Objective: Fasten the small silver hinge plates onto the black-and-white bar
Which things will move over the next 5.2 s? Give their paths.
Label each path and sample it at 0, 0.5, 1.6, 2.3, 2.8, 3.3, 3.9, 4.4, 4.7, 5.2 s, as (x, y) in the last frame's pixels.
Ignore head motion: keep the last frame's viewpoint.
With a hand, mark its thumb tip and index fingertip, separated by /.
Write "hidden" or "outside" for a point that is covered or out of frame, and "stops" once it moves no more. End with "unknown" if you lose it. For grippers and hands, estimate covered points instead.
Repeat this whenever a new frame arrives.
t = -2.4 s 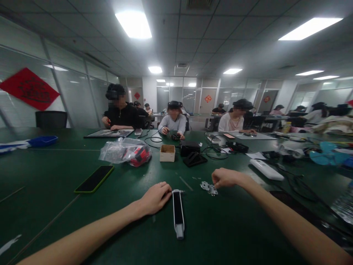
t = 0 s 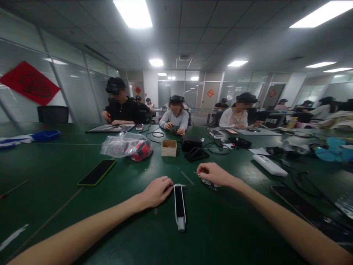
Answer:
right hand: (201, 175)/(199, 177) (228, 181)/(224, 181) (218, 191)/(214, 187) (194, 191)/(193, 191) (188, 183)/(184, 182) (186, 186)/(184, 186) (186, 186)/(185, 188) stops

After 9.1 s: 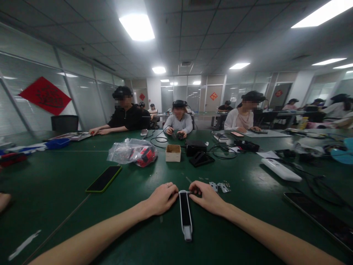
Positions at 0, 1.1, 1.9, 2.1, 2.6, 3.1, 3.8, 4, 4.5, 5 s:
right hand: (190, 195)/(190, 192) (190, 195)/(190, 194) (191, 195)/(190, 194) (192, 195)/(191, 195) (192, 195)/(191, 194) (218, 185)/(216, 183) (231, 183)/(229, 184) (231, 183)/(229, 183) (228, 183)/(226, 183) (229, 183)/(227, 184)

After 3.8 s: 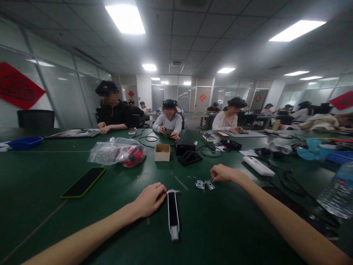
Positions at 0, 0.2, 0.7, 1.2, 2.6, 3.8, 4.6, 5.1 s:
right hand: (217, 180)/(215, 181) (217, 180)/(215, 180) (214, 180)/(212, 180) (215, 181)/(213, 181) (187, 185)/(185, 185) (180, 193)/(179, 190) stops

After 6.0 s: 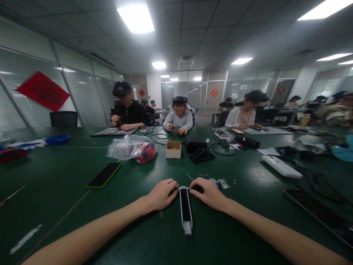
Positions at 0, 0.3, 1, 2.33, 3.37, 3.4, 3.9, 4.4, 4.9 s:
right hand: (191, 191)/(190, 189) (191, 191)/(190, 189) (190, 191)/(188, 189) (190, 191)/(189, 189) (205, 173)/(204, 170) (211, 173)/(209, 170) (239, 181)/(235, 179) (225, 174)/(227, 174) (183, 190)/(181, 192)

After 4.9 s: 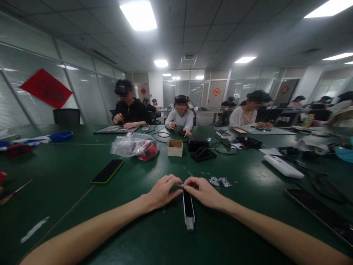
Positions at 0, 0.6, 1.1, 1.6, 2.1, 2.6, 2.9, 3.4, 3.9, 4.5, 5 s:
right hand: (185, 187)/(183, 189) (185, 187)/(182, 190) (184, 187)/(182, 190) (192, 186)/(190, 188) (193, 187)/(192, 188) stops

